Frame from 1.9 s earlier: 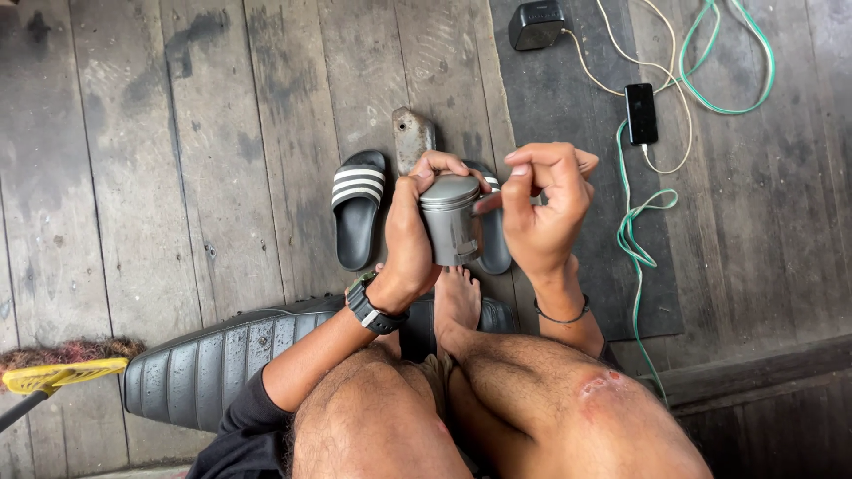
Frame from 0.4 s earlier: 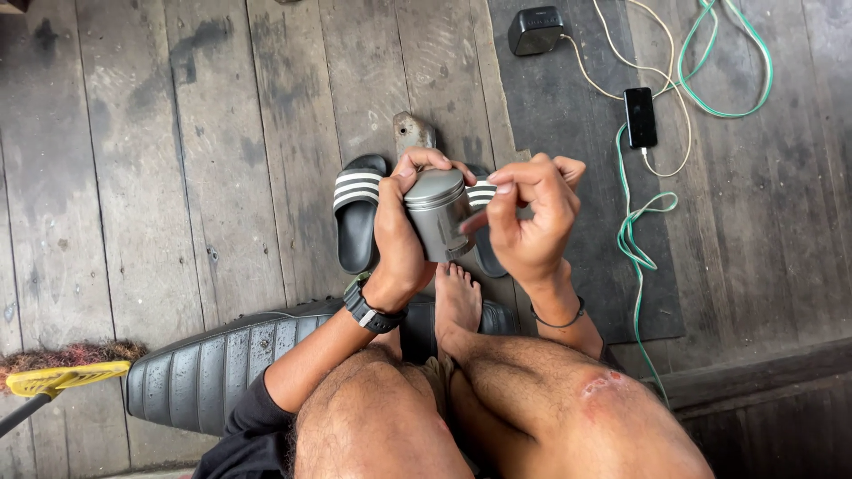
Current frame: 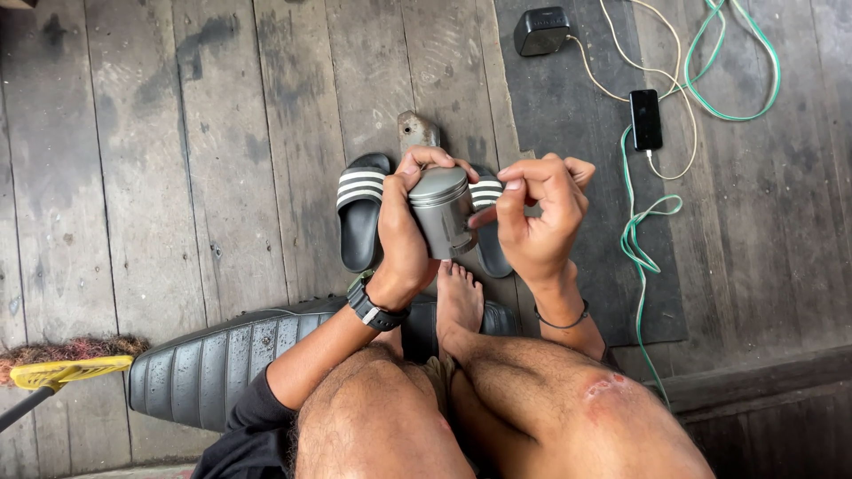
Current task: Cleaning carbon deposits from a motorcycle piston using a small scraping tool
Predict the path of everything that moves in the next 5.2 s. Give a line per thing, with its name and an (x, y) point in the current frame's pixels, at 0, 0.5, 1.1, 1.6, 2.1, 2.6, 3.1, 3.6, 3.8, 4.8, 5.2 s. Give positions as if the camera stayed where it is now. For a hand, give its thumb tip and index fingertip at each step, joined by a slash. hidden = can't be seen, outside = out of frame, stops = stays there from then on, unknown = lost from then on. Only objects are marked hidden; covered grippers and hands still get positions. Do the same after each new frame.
small reddish scraping tool: (483, 217) (470, 226) (468, 226) (480, 213) (473, 219) (485, 210) (476, 215) (484, 207) stops

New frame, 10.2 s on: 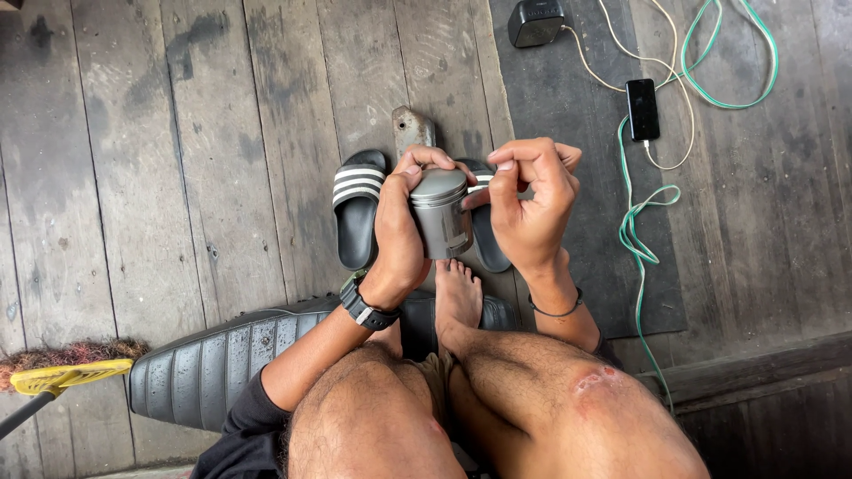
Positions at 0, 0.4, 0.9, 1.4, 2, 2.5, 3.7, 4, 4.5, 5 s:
small reddish scraping tool: (477, 200) (477, 198) (479, 194) (473, 201) (474, 202) (474, 202) (466, 217) (472, 212) stops
right hand: (504, 158)/(493, 168) (502, 161)/(488, 168) (504, 159)/(491, 168) (499, 163)/(485, 172) (499, 162)/(487, 172) (499, 165)/(487, 169) (492, 174)/(477, 184) (496, 172)/(481, 181) (498, 174)/(481, 180) (497, 174)/(489, 177)

